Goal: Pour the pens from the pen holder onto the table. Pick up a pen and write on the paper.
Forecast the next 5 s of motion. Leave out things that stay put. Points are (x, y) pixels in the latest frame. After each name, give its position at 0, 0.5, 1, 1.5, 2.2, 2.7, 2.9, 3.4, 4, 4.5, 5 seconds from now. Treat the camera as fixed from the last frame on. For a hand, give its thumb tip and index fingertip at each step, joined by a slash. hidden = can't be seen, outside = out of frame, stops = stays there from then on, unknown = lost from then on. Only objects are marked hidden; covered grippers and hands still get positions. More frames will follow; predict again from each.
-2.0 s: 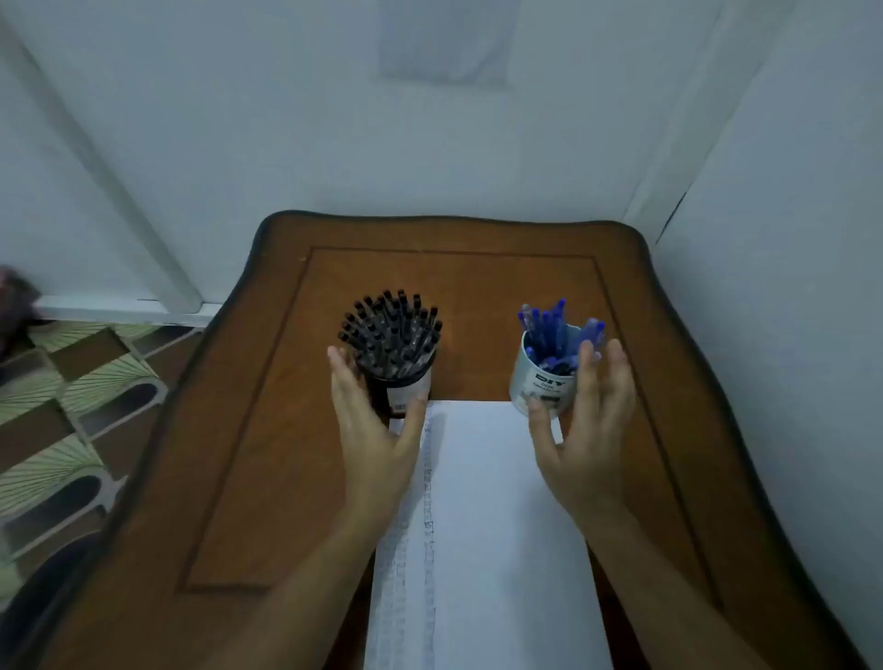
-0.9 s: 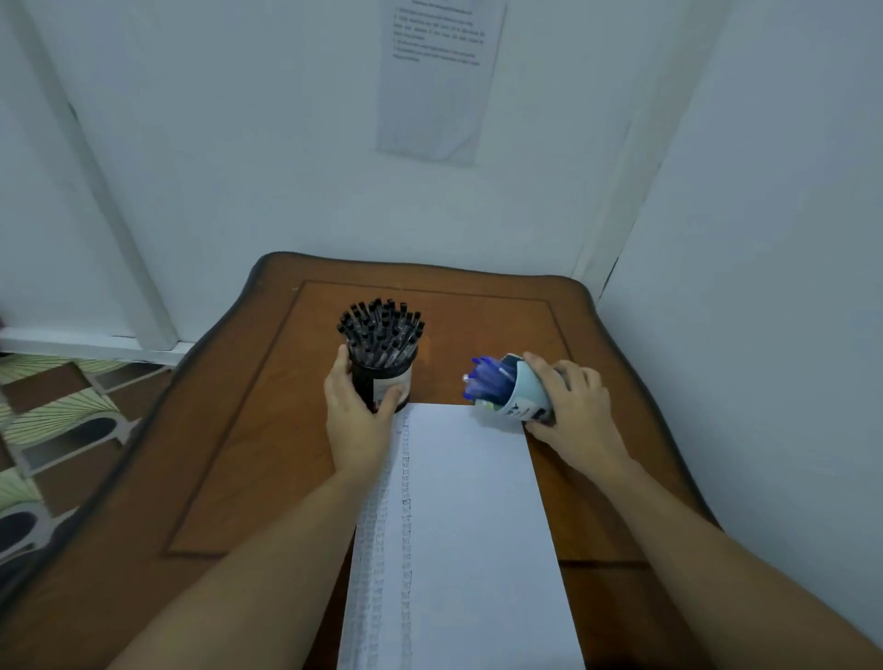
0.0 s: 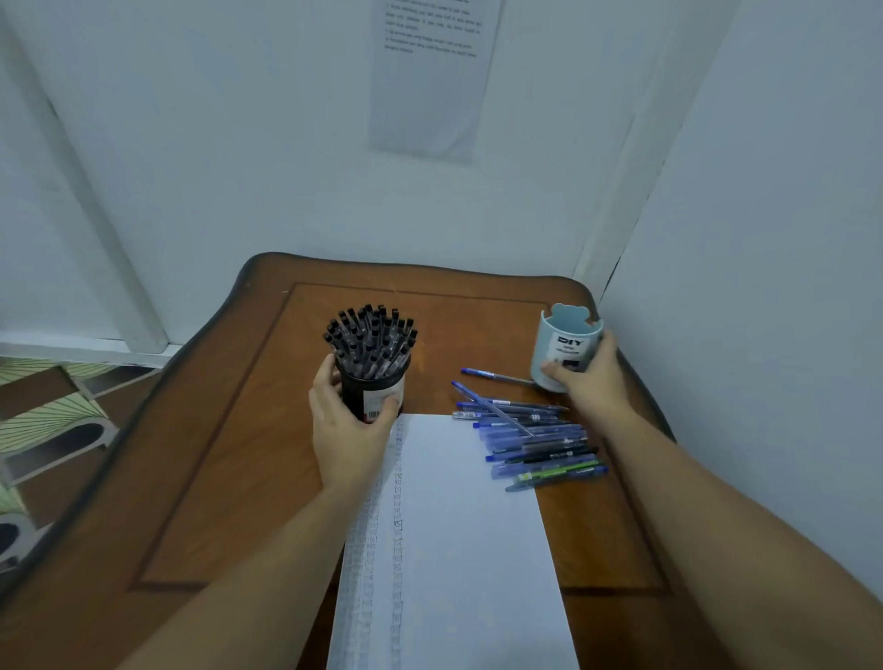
light blue pen holder: (566, 348) (513, 348) (509, 355) (509, 356) (508, 355) (503, 352) (499, 342) (507, 338) stops
black mesh pen holder: (374, 391) (374, 385) (350, 371) (268, 366) (194, 356) (389, 307) (437, 315) (450, 333) stops
bunch of black pens: (371, 340) (372, 338) (375, 340) (317, 392) (349, 416) stops
blue pen with gray barrel: hidden hidden hidden hidden hidden hidden hidden hidden (538, 478) (511, 447) (510, 424)
left hand: (391, 398)/(331, 353) (409, 395)/(337, 353) (366, 399)/(332, 332) (248, 427)/(300, 349) (177, 393)/(218, 333) (405, 328)/(371, 279) (453, 340)/(422, 291) (462, 360)/(431, 313) (434, 530)/(430, 518) (409, 470)/(413, 456) (421, 467)/(411, 439)
right hand: (541, 367)/(586, 327) (493, 371)/(531, 329) (491, 383)/(527, 336) (490, 384)/(527, 337) (489, 382)/(527, 337) (485, 379)/(522, 332) (481, 368)/(516, 322) (484, 365)/(519, 332) (540, 482)/(530, 476) (524, 464)/(506, 461) (520, 430)/(509, 418)

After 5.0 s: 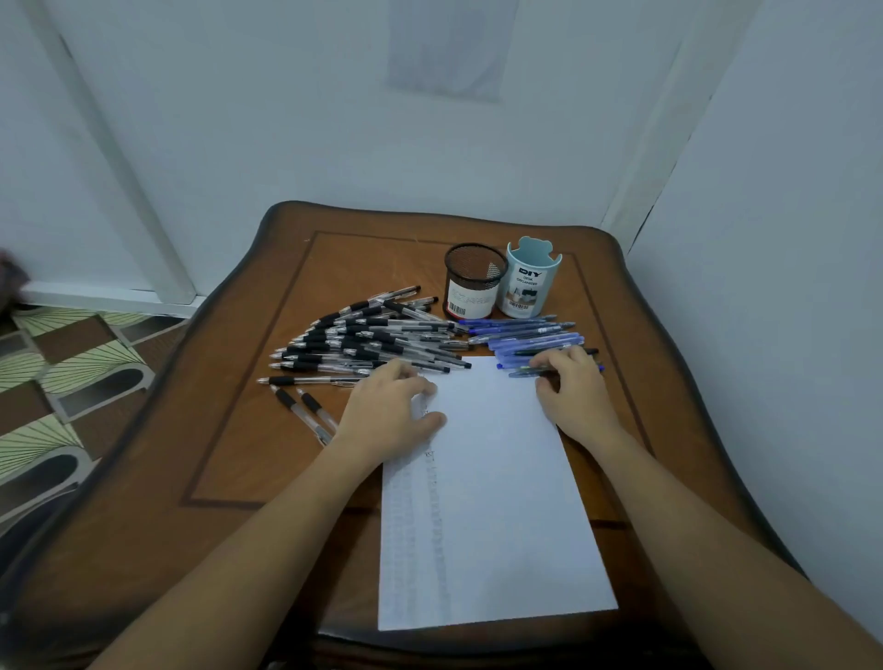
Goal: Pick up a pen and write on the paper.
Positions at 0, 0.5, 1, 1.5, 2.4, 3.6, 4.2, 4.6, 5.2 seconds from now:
white sheet of paper: (484, 482) (538, 506) (552, 516) (563, 550) stops
blue pen with gray barrel: (531, 372) (547, 386) (571, 359) (561, 428) (604, 479) (497, 434) (492, 438) stops
left hand: (443, 408)/(434, 383) (478, 458)/(448, 395) (470, 464)/(444, 419) (473, 513)/(448, 448) (461, 565)/(427, 456) (468, 542)/(435, 430) stops
right hand: (542, 377)/(530, 365) (547, 382)/(539, 377) (555, 371)/(545, 376) (566, 405)/(563, 391) (627, 410)/(566, 495) (455, 443)/(477, 453) stops

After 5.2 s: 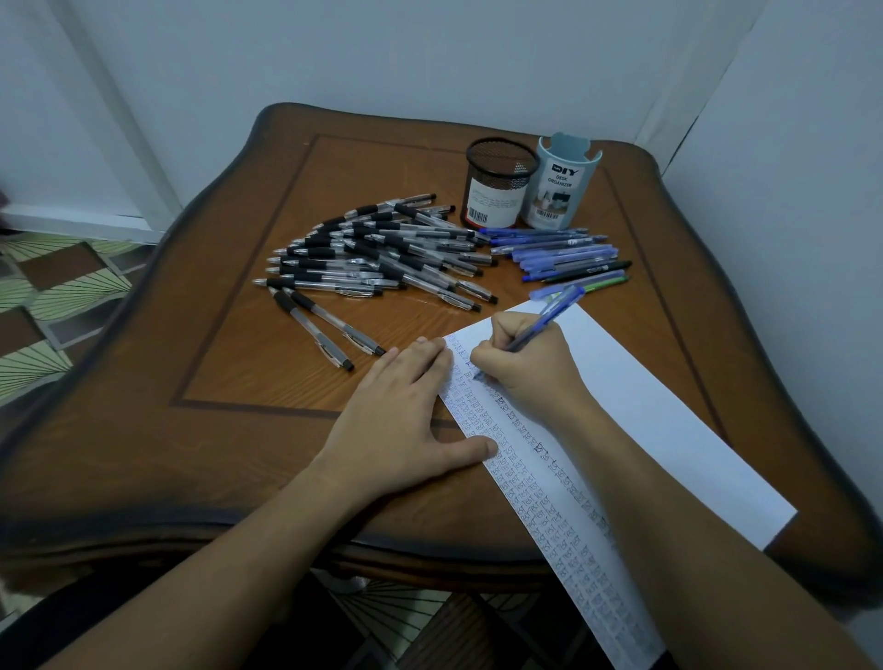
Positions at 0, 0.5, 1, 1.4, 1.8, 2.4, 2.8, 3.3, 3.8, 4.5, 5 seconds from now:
blue pen with gray barrel: (530, 332) (530, 329) (562, 317) (559, 327) (604, 312) (685, 339) stops
green pen: (592, 286) (592, 286) (592, 286) (592, 286) (592, 286) (576, 292) (564, 275) (543, 327) (529, 339) stops
right hand: (474, 353)/(506, 358) (480, 350)/(512, 359) (564, 263)/(527, 281) (557, 297)/(527, 295) (594, 284)/(572, 284) (590, 287)/(570, 287) (576, 268)/(566, 275) (541, 273)/(492, 324) (474, 362)/(506, 366) stops

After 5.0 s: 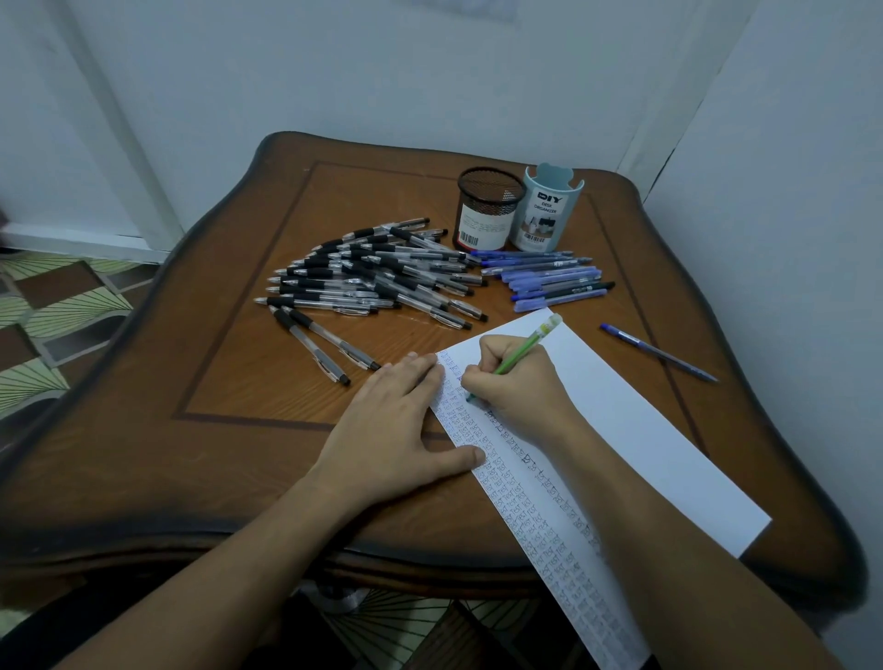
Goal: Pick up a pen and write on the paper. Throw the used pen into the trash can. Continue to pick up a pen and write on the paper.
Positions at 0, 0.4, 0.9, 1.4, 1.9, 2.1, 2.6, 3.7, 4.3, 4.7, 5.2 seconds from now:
green pen: (515, 356) (518, 353) (498, 346) (451, 368) outside outside outside hidden hidden hidden hidden
translucent light blue pen: (560, 300) (560, 300) (560, 300) (560, 300) (560, 300) hidden hidden (538, 304) (622, 345) (648, 335) (573, 363)
translucent blue pen cap: (528, 305) (528, 305) (528, 305) (528, 305) (528, 305) (528, 305) (528, 305) (516, 307) (586, 331) (576, 336) (576, 336)
left hand: (484, 454)/(448, 352) (483, 453)/(446, 350) (489, 451)/(444, 356) (381, 393)/(358, 333) outside outside outside (463, 410)/(446, 361) stops
right hand: (465, 377)/(495, 382) (472, 367)/(497, 374) (476, 316)/(468, 344) (419, 351)/(441, 371) outside outside outside (530, 308)/(524, 303) (602, 332)/(610, 343) (647, 345)/(633, 323) (514, 341)/(503, 348)

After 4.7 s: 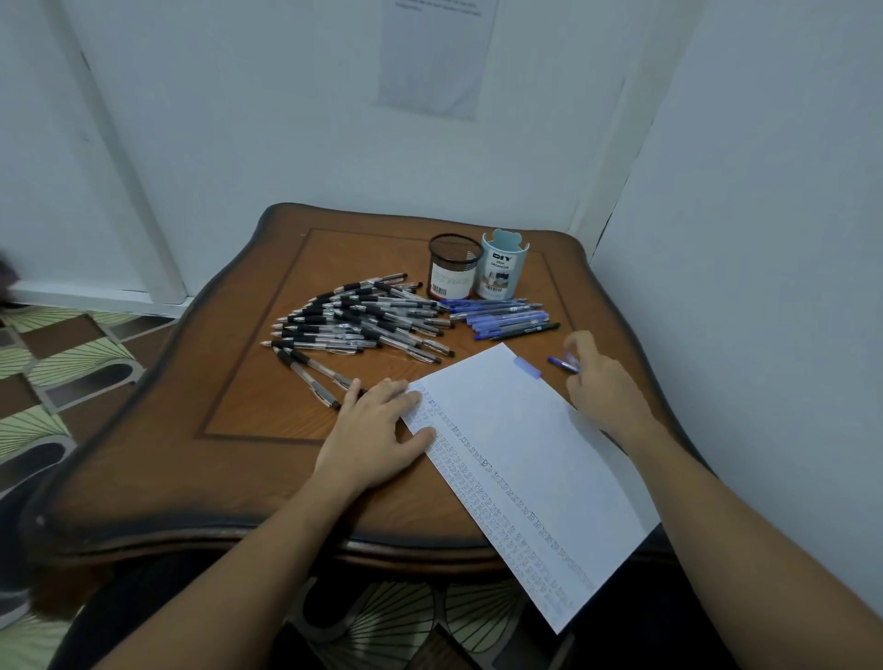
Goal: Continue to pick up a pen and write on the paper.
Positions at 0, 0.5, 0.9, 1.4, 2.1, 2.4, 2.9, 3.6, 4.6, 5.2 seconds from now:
translucent light blue pen: (574, 362) (512, 382) (476, 376) (471, 378) (473, 376) (472, 376) (474, 374) (539, 364) (491, 398) (484, 381)
translucent blue pen cap: (527, 367) (527, 367) (527, 367) (527, 367) (527, 367) (527, 367) (527, 367) hidden (430, 398) (438, 390)
left hand: (434, 427)/(422, 386) (433, 424)/(421, 386) (433, 422)/(420, 381) (432, 423)/(419, 386) (431, 423)/(420, 387) (432, 423)/(419, 386) (431, 423)/(420, 385) (432, 421)/(422, 384) (428, 400)/(433, 383) (428, 393)/(433, 377)
right hand: (578, 371)/(567, 354) (470, 369)/(462, 374) (419, 380)/(446, 389) (431, 397)/(455, 399) (436, 395)/(460, 397) (434, 395)/(458, 396) (438, 394)/(461, 396) (497, 348)/(502, 351) (453, 400)/(445, 381) (458, 383)/(456, 384)

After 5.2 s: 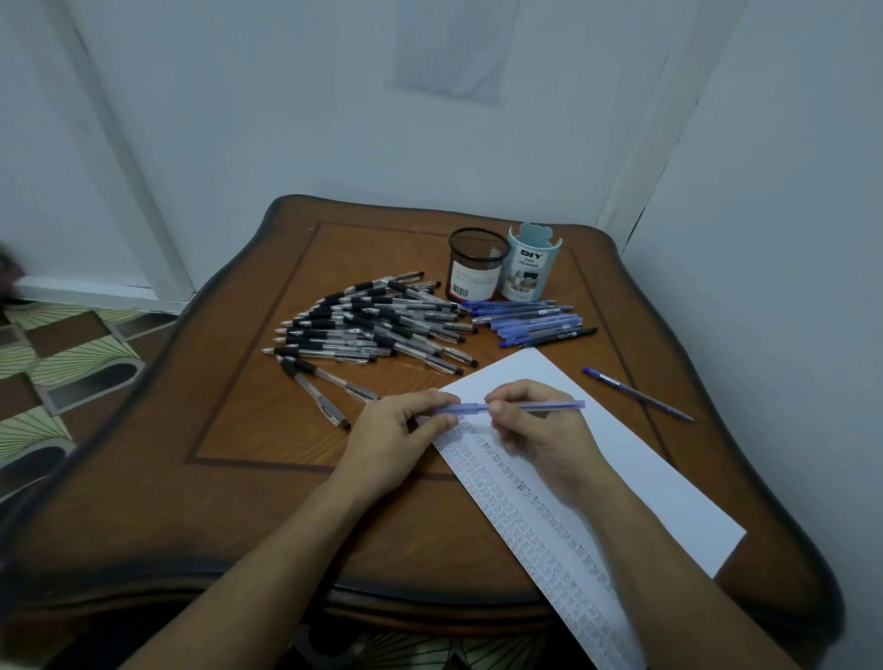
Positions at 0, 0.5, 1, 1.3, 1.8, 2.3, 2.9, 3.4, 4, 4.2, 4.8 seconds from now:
blue pen with gray barrel: (637, 395) (637, 395) (637, 395) (637, 395) (640, 400) (709, 466) (704, 465) stops
translucent light blue pen: (521, 406) (509, 396) (511, 408) (650, 366) (642, 394) (712, 455) (708, 456) stops
translucent blue pen cap: (462, 409) (458, 402) (470, 411) (616, 357) (608, 380) (673, 422) (667, 420) stops
solid black pen: (557, 337) (557, 337) (557, 337) (557, 337) (557, 337) (557, 337) (562, 354) (518, 336) (510, 384) (510, 385) (508, 396)
left hand: (450, 412)/(455, 393) (446, 404)/(457, 391) (457, 416)/(464, 395) (483, 468)/(474, 411) (489, 474)/(475, 420) (490, 472)/(471, 425) (484, 473)/(462, 412) (487, 473)/(451, 401) (477, 470)/(444, 397) stops
right hand: (487, 403)/(484, 404) (496, 393)/(475, 385) (524, 409)/(511, 401) (668, 371)/(660, 372) (650, 406)/(645, 396) (715, 473)/(713, 447) (571, 355)/(552, 343) (524, 347)/(510, 337) (457, 407)/(454, 410) (460, 402)/(455, 406) (463, 419)/(456, 424)

